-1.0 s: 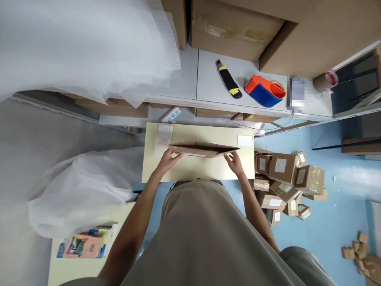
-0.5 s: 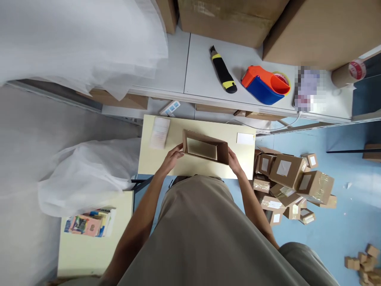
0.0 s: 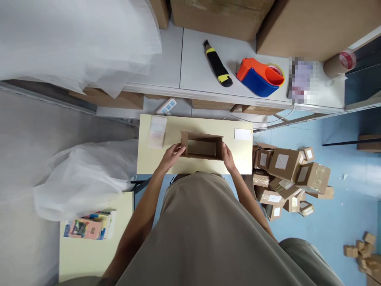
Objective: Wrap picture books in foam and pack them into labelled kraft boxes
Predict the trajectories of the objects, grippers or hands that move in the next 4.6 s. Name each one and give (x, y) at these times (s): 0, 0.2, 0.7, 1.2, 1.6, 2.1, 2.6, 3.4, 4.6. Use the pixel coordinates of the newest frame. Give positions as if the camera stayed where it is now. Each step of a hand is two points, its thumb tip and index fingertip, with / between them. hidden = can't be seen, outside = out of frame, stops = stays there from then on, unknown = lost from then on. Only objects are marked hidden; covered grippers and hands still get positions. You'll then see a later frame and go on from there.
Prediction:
orange and blue tape dispenser: (260, 77) (260, 77) (260, 77) (260, 77) (260, 77) (260, 77) (260, 77) (247, 91) (181, 161)
left hand: (186, 147)/(185, 146) (187, 149)/(182, 146) (181, 154)/(176, 134) (187, 149)/(186, 147) (186, 146)/(185, 146) (186, 145)/(186, 146) (205, 132)/(205, 134) (235, 125)/(229, 125) (160, 153)/(164, 150)
right hand: (223, 144)/(219, 139) (217, 146)/(216, 141) (218, 153)/(224, 138) (217, 152)/(218, 149) (219, 149)/(217, 148) (220, 149)/(218, 149) (236, 135)/(233, 131) (243, 104)/(249, 97) (176, 172)/(186, 160)

